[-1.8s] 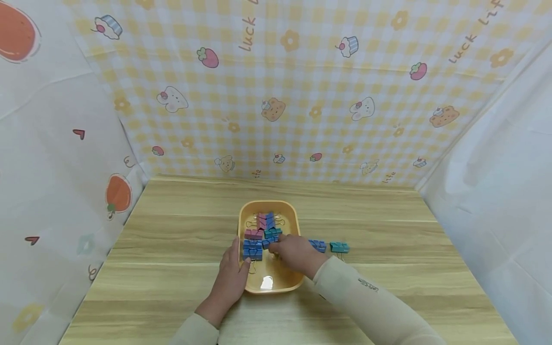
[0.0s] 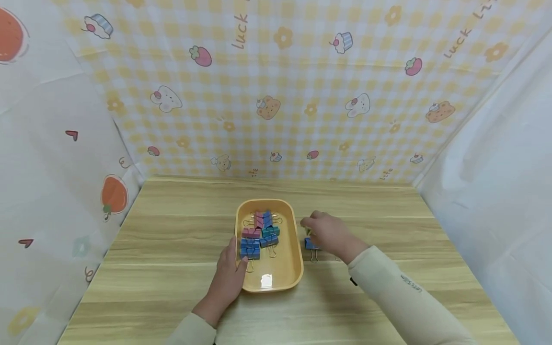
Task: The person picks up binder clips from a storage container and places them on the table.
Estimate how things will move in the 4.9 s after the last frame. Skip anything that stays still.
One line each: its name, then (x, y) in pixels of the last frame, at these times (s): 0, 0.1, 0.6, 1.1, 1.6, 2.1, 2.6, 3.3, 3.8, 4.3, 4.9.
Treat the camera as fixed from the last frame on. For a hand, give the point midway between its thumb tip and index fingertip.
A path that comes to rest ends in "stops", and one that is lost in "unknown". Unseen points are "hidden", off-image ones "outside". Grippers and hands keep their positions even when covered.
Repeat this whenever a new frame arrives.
yellow binder clip: (308, 231) (312, 231) (330, 230) (346, 232) (353, 236) (354, 241) (354, 243) (355, 244) (355, 245) (361, 246) (361, 246)
right hand: (304, 233) (307, 233) (325, 232) (340, 235) (348, 240) (351, 244) (352, 247) (352, 248) (352, 247) (348, 238) (330, 230)

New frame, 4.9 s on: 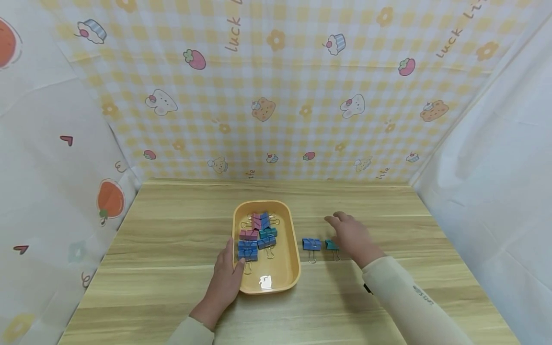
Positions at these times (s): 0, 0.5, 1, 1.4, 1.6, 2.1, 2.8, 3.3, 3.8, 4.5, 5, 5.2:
right hand: (327, 230) (310, 230) (290, 236) (274, 244) (269, 248) (262, 254) (259, 254) (259, 252) (259, 250) (260, 254) stops

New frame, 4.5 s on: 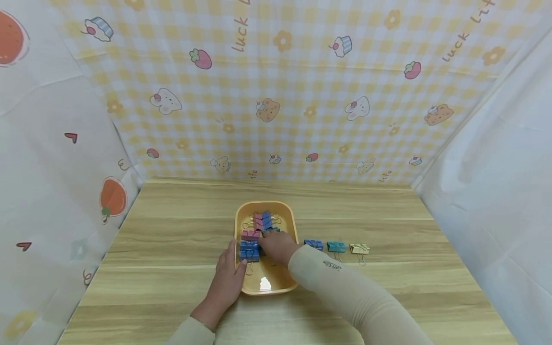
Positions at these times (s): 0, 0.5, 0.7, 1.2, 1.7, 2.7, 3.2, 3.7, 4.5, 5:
blue binder clip: (261, 248) (262, 250) (263, 251) (267, 247) (278, 235) (317, 219) (340, 217) (359, 221) (379, 235) (380, 241)
right hand: (262, 255) (263, 258) (263, 258) (261, 248) (271, 237) (309, 221) (333, 219) (353, 223) (373, 236) (377, 244)

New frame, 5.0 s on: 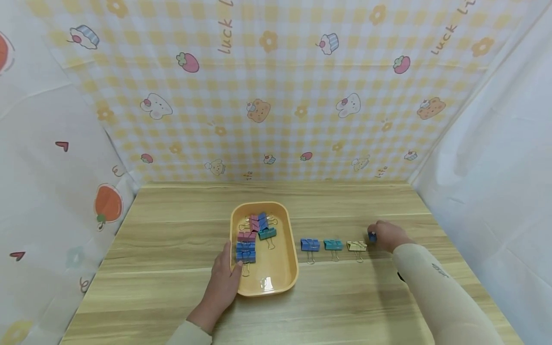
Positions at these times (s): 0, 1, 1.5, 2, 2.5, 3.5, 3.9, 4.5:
right hand: (373, 241) (370, 246) (372, 248) (368, 240) (351, 225) (307, 219) (290, 222) (269, 232)

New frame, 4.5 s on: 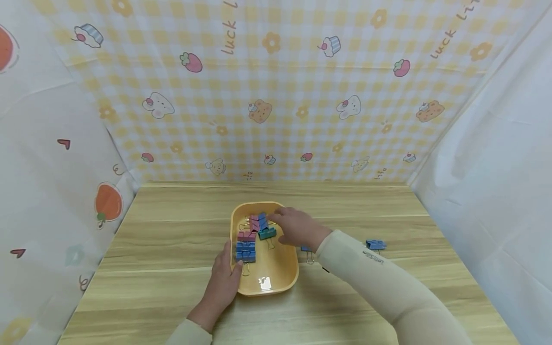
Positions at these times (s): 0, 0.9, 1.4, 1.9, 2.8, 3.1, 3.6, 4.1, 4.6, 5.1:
teal green binder clip: (267, 233) (267, 233) (261, 234) (262, 236) (263, 241) (264, 243) (265, 242) (263, 235) (269, 228) (281, 220)
right hand: (269, 232) (260, 236) (262, 237) (261, 239) (265, 247) (265, 248) (262, 246) (260, 240) (263, 232) (274, 224)

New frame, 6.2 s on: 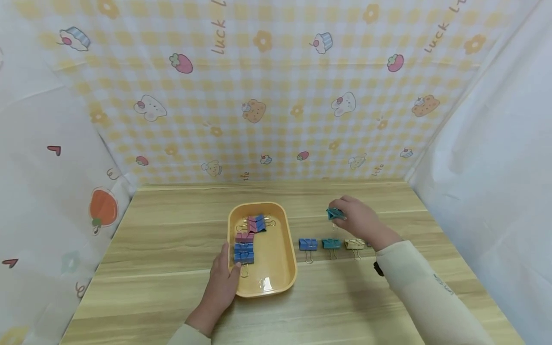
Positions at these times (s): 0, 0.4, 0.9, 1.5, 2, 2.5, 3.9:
teal green binder clip: (335, 214) (359, 216) (378, 222) (387, 230) (391, 237) stops
right hand: (329, 217) (354, 220) (374, 226) (385, 235) (391, 240) (394, 243) (394, 244)

